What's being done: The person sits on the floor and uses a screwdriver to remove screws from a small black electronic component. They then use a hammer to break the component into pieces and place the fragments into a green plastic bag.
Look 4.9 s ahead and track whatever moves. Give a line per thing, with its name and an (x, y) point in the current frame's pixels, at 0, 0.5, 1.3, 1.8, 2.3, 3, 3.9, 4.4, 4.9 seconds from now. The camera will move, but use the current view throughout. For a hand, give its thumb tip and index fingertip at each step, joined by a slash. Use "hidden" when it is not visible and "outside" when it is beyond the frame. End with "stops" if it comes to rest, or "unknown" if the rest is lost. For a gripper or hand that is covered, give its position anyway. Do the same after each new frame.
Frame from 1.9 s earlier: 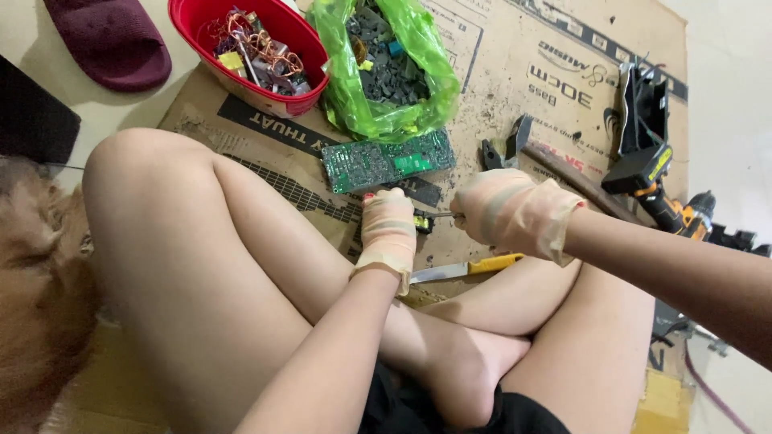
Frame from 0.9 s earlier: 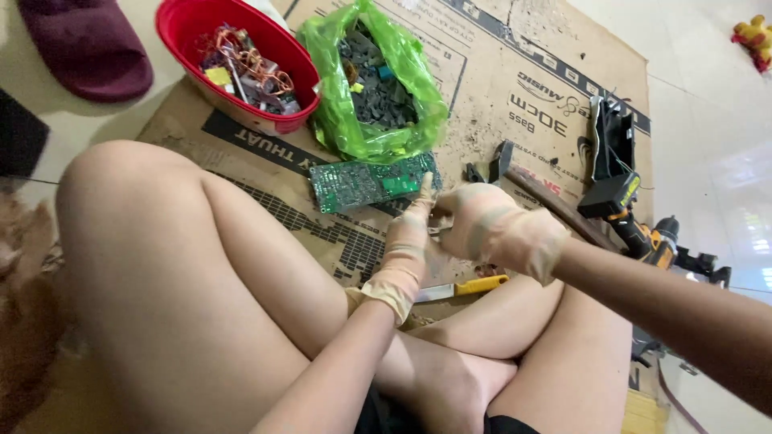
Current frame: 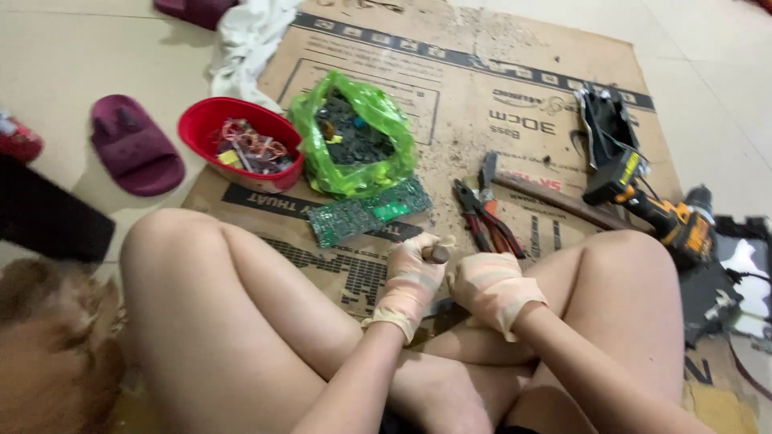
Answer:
wooden-handled screwdriver: (433, 256) (432, 255) (438, 245) (440, 236) (420, 235) (439, 219) (453, 204) (467, 200) (469, 199)
wooden-handled hammer: (555, 200) (555, 200) (555, 200) (555, 200) (555, 200) (555, 200) (574, 205) (574, 299) (577, 324)
left hand: (443, 250)/(448, 250) (440, 255)/(449, 250) (449, 249)/(453, 247) (448, 243)/(455, 236) (432, 240)/(432, 244) (457, 215)/(455, 222) (473, 196)/(466, 212) (489, 204)/(483, 202) (482, 197)/(484, 204)
right hand: (451, 283)/(465, 288) (424, 321)/(440, 317) (518, 281)/(528, 272) (516, 308)/(557, 305) (421, 279)/(429, 253) (450, 235)/(454, 227) (537, 192)/(554, 193) (538, 240)/(544, 252) (528, 236)/(535, 242)

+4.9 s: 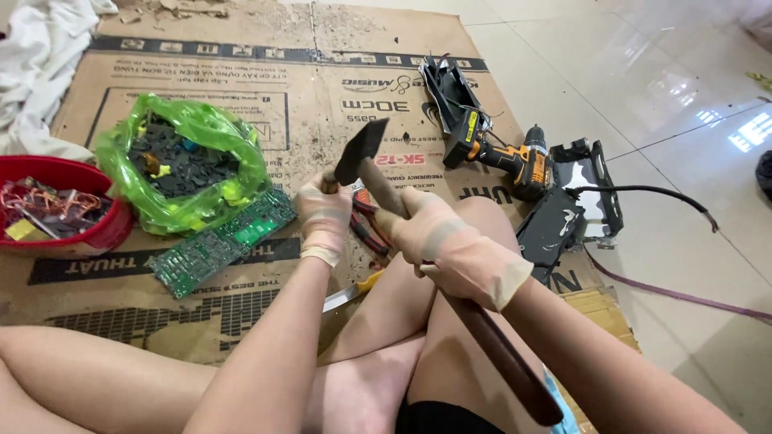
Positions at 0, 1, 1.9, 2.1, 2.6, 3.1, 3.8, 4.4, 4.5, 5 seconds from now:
wooden-handled screwdriver: (329, 186) (331, 190) (328, 196) (321, 201) (329, 200) (249, 220) (238, 247) (288, 234) (291, 245) (290, 245)
small black component with yellow tape: hidden hidden hidden hidden hidden (284, 236) (289, 262) (325, 225) (324, 219) (307, 235)
wooden-handled hammer: (444, 277) (435, 235) (412, 168) (418, 226) (396, 227) (435, 160) (419, 186) stops
left hand: (342, 181)/(346, 186) (350, 186)/(351, 193) (340, 193)/(345, 201) (335, 197)/(342, 207) (343, 195)/(345, 204) (239, 193)/(240, 214) (203, 206)/(219, 243) (305, 241)/(271, 237) (299, 252)/(265, 241) (314, 233)/(304, 244)
right hand: (373, 209)/(385, 212) (367, 183)/(385, 196) (367, 142)/(363, 165) (342, 175)/(370, 201) (361, 172)/(365, 182) (381, 169)/(399, 156) (290, 252)/(290, 251) (334, 209)/(337, 213) (339, 202)/(340, 208) (328, 218)/(328, 224)

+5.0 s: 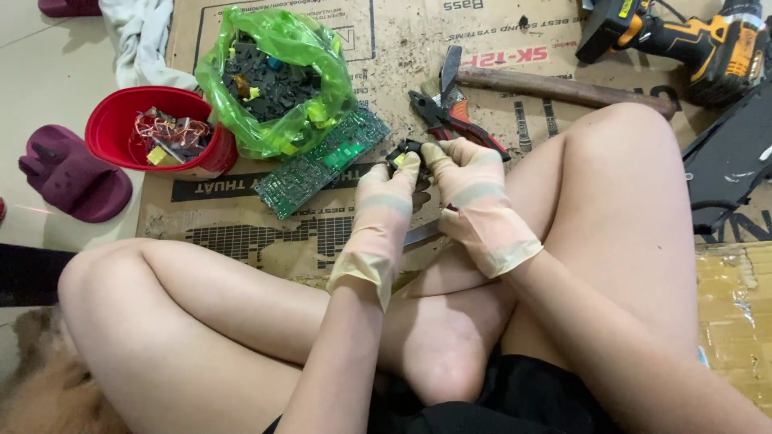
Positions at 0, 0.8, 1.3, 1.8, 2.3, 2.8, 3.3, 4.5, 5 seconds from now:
small black component with yellow tape: (407, 159) (404, 180) (390, 180) (392, 195) (392, 213) (392, 183) (403, 205) (317, 196) (322, 197)
small dark gray bar fragment: hidden hidden hidden hidden hidden hidden hidden (393, 211) (396, 184)
left hand: (413, 158)/(403, 170) (401, 180)/(408, 172) (377, 178)/(390, 174) (399, 191)/(397, 191) (397, 215)/(389, 229) (404, 199)/(395, 195) (412, 217)/(405, 218) (337, 194)/(322, 207) (343, 197)/(332, 211)
right hand: (429, 141)/(429, 147) (413, 156)/(412, 165) (407, 156)/(411, 164) (412, 154)/(428, 166) (413, 172)/(421, 182) (408, 139)/(419, 160) (437, 130)/(444, 143) (412, 195)/(409, 178) (408, 178)/(401, 179)

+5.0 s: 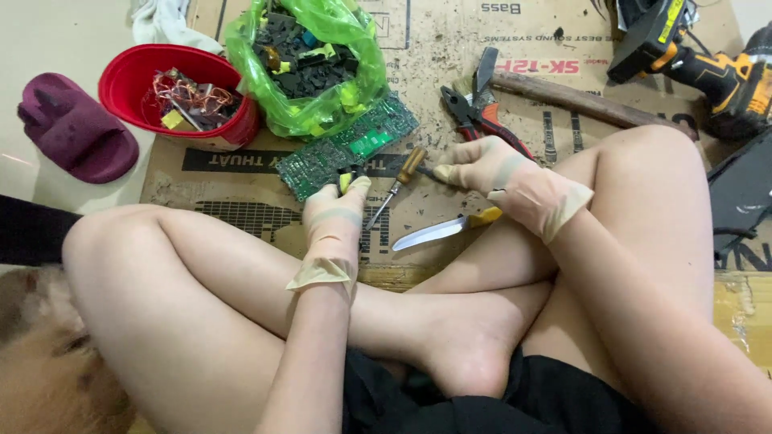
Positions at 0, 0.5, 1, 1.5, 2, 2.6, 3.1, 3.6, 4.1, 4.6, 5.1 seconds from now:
wooden-handled screwdriver: (397, 186) (397, 186) (398, 187) (465, 133) (489, 146) (463, 174) (449, 174) (447, 176) (498, 145) (510, 166) (492, 172)
small black component with yellow tape: (347, 181) (355, 181) (349, 164) (373, 155) (410, 195) (409, 197) (407, 196) (409, 196) (426, 169) (422, 175) (419, 176)
left hand: (373, 183)/(357, 195) (367, 187)/(368, 199) (363, 166)/(348, 176) (386, 165)/(385, 170) (423, 208)/(400, 206) (418, 220)/(408, 177) (412, 216)/(404, 185) (416, 215)/(408, 181) (437, 192)/(420, 153) (441, 195)/(415, 150) (441, 196)/(414, 159)
right hand: (443, 169)/(435, 170) (392, 65)/(381, 78) (411, 193)/(412, 175) (484, 136)/(493, 136) (503, 123)/(515, 127) (460, 161)/(474, 158) (441, 170)/(451, 168) (445, 171)/(454, 171) (523, 131)/(528, 130) (534, 142)/(545, 141) (499, 156)/(508, 149)

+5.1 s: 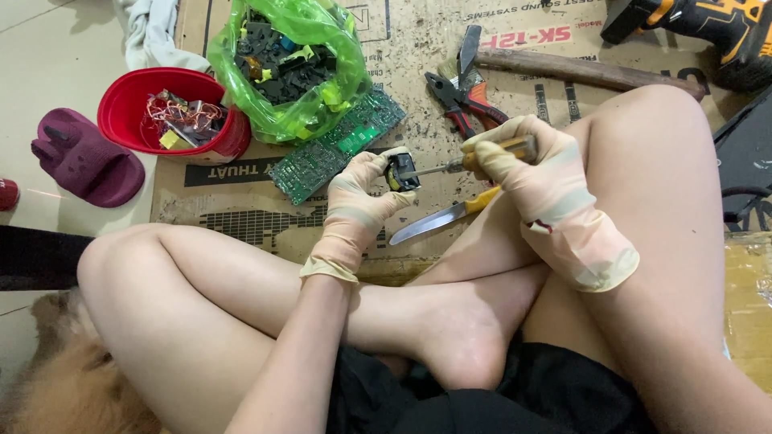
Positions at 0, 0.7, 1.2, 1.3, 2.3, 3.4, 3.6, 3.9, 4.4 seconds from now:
wooden-handled screwdriver: (464, 163) (480, 137) (479, 139) (478, 139) (446, 179) (437, 175) (436, 170) (429, 165) (456, 145)
small black component with yellow tape: (401, 172) (390, 167) (378, 161) (378, 161) (403, 199) (402, 196) (401, 196) (403, 200) (403, 177)
left hand: (424, 191)/(395, 156) (373, 159)/(390, 157) (349, 148)/(376, 156) (349, 148)/(375, 156) (415, 218)/(402, 183) (414, 219)/(398, 186) (413, 224)/(399, 185) (415, 225)/(403, 185) (413, 191)/(402, 163)
right hand: (470, 144)/(479, 136) (504, 117)/(517, 120) (492, 119)/(512, 121) (492, 119)/(513, 122) (446, 173)/(455, 164) (442, 169)/(441, 156) (446, 160)/(446, 150) (428, 155)/(435, 145) (463, 136)/(471, 127)

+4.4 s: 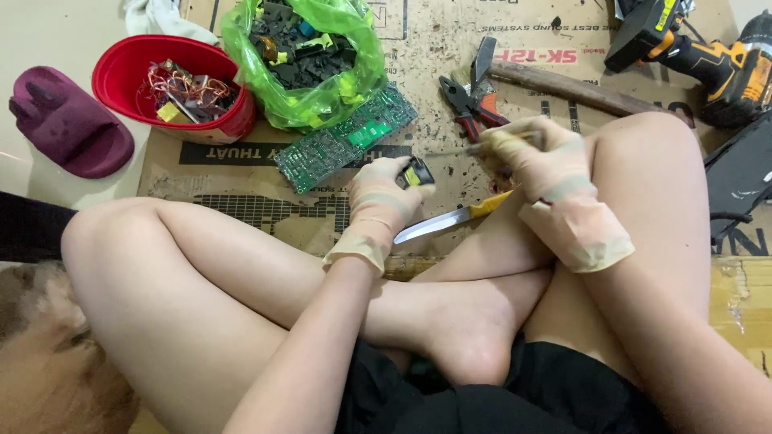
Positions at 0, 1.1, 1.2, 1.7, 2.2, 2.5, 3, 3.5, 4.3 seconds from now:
wooden-handled screwdriver: (478, 148) (472, 175) (467, 176) (442, 162) (424, 159) (423, 141) (416, 136) (412, 126) (435, 86)
wooden-handled hammer: (581, 93) (581, 93) (581, 93) (581, 93) (581, 93) (581, 93) (581, 93) (581, 93) (620, 88)
left hand: (425, 190)/(414, 162) (405, 176)/(407, 208) (407, 181)/(392, 211) (418, 200)/(397, 193) (405, 206)/(394, 184) (455, 161)/(430, 114) (443, 135)/(444, 121) (437, 125)/(442, 122) (461, 80)/(464, 92)
right hand: (487, 140)/(494, 133) (480, 166)/(479, 156) (474, 169)/(473, 157) (447, 156)/(450, 149) (428, 147)/(429, 144) (389, 148)/(417, 151) (459, 165)/(473, 139) (428, 189)/(442, 168) (548, 90)/(552, 79)

